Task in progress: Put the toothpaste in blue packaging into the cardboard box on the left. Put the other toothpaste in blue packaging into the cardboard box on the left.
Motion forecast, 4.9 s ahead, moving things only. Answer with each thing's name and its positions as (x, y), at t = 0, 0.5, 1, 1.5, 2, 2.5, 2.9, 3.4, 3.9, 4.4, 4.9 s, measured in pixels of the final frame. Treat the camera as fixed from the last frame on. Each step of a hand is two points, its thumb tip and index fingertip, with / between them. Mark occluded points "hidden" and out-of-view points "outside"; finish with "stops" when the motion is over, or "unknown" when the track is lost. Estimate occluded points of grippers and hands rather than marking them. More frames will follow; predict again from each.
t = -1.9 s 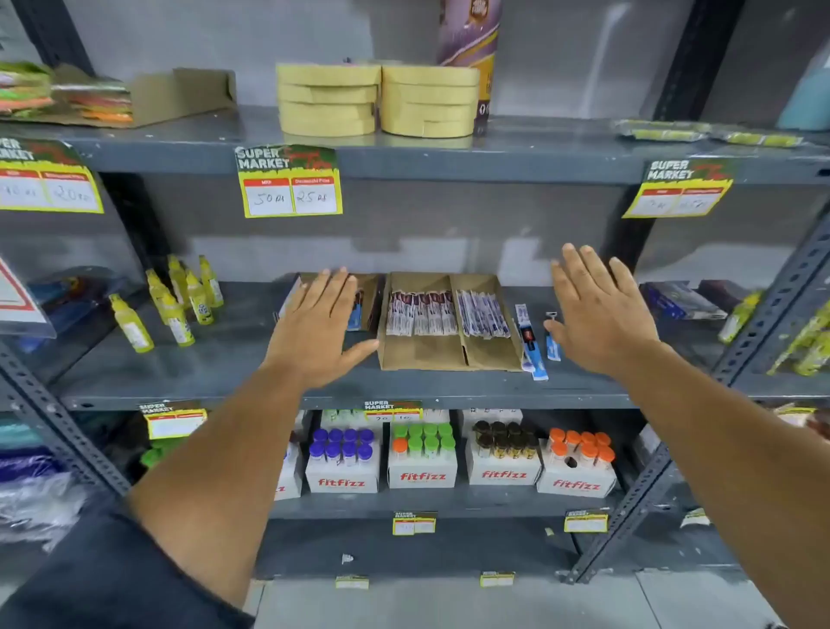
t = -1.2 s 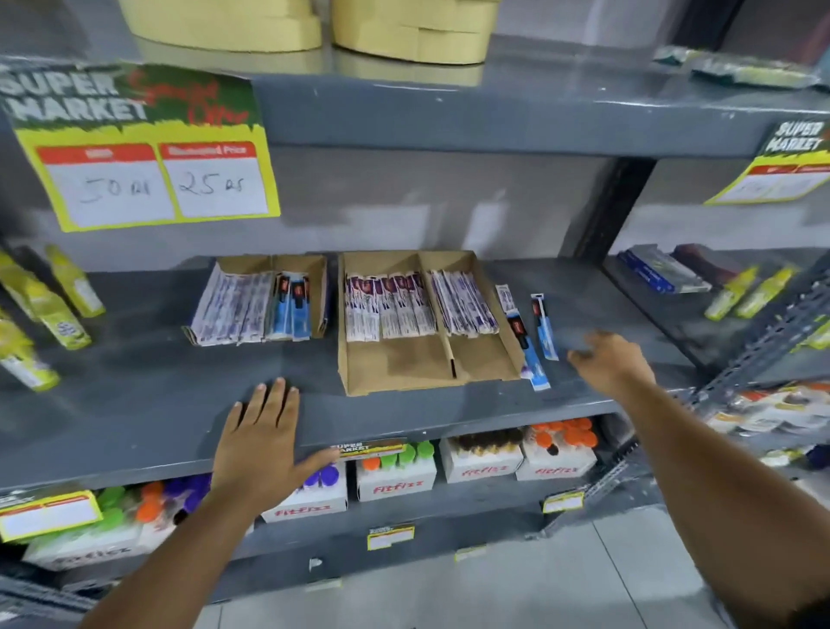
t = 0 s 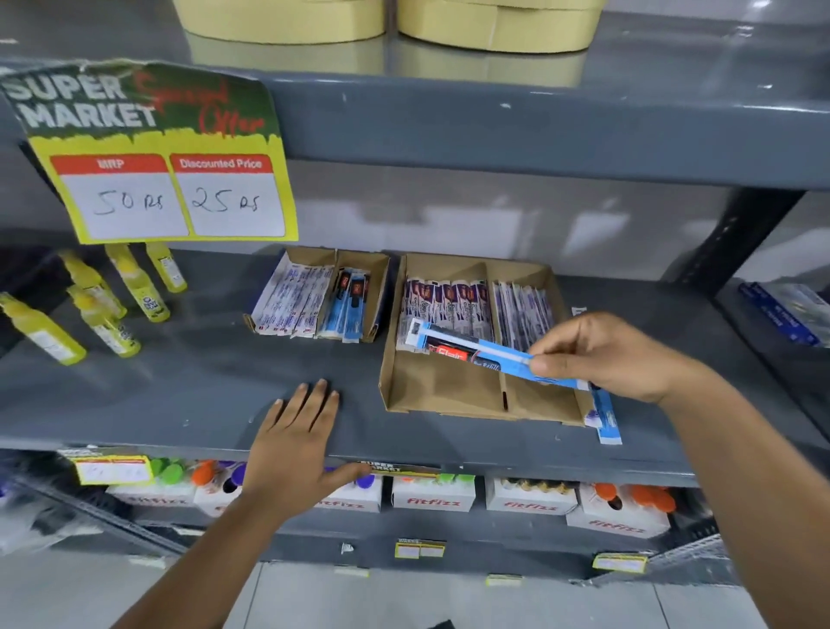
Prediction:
blue toothpaste packet: (497, 357) (384, 272) (355, 302) (364, 304) (364, 304) (364, 304) (364, 304) (364, 304) (364, 304) hidden hidden
blue toothpaste packet: (602, 403) (602, 403) (602, 403) (602, 403) (597, 389) (611, 384) (532, 385) (476, 379) (385, 295) (364, 307) (367, 304)
right hand: (533, 368)/(523, 371) (394, 281)/(383, 285) (356, 305)/(367, 292) (419, 249)/(420, 246) (605, 418)/(607, 426) (639, 400)/(627, 419) (618, 398)/(589, 395) (537, 375)/(523, 359) (374, 310)/(381, 295) (352, 317)/(366, 314) (543, 300)/(541, 294)

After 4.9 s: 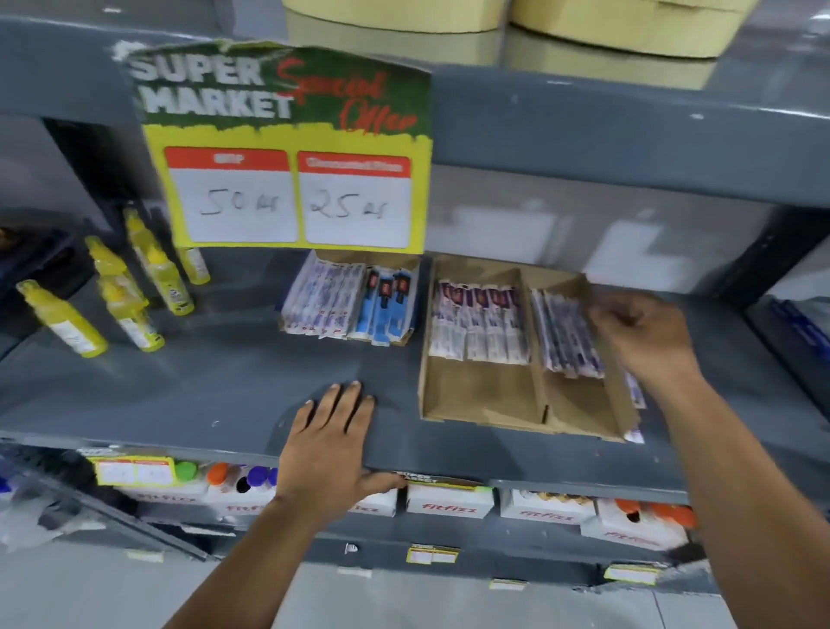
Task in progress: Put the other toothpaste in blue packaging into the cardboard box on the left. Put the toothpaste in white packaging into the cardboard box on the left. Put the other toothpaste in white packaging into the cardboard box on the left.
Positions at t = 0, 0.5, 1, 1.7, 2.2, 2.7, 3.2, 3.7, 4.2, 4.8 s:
white toothpaste packet: (634, 433) (645, 422) (674, 377) (584, 426) (497, 335) (340, 279) (340, 304) (350, 300) hidden hidden
white toothpaste packet: (633, 386) (633, 386) (633, 386) (633, 386) (633, 386) (633, 386) (633, 386) (633, 386) (633, 386) (648, 358)
left hand: (405, 474)/(364, 407) (405, 472)/(360, 408) (405, 469)/(358, 410) (410, 470)/(364, 409) (406, 474)/(371, 391) (396, 473)/(370, 387) (390, 477)/(362, 390) (354, 460)/(313, 406) (348, 465)/(306, 412) (351, 462)/(303, 411)
right hand: (597, 314)/(593, 307) (635, 425)/(638, 421) (694, 413)/(692, 414) (670, 441)/(670, 440) (547, 347)/(532, 340) (357, 268)/(365, 277) (334, 312)/(360, 309) (341, 329)/(351, 315) (634, 326)/(630, 328) (662, 393)/(657, 402)

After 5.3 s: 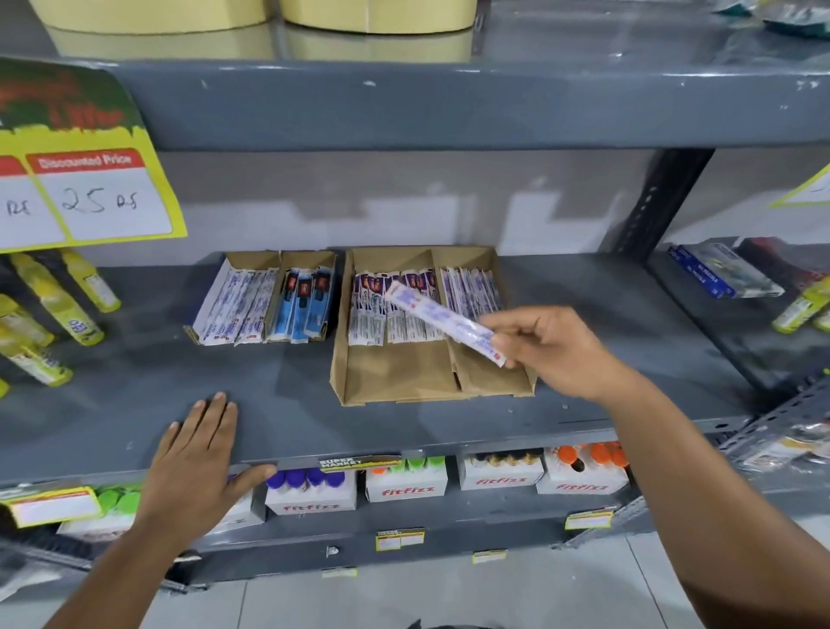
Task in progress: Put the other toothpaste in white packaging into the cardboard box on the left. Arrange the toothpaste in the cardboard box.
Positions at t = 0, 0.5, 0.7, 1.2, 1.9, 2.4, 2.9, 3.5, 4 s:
white toothpaste packet: (446, 323) (403, 384) (393, 370) (271, 296) (256, 300) hidden hidden hidden hidden
right hand: (493, 342)/(477, 320) (470, 378)/(443, 369) (460, 366)/(435, 352) (278, 305)/(267, 290) (257, 326)/(252, 325) (328, 276)/(338, 272) (291, 336)/(301, 314) (379, 361)/(395, 330) (393, 350)/(396, 323)

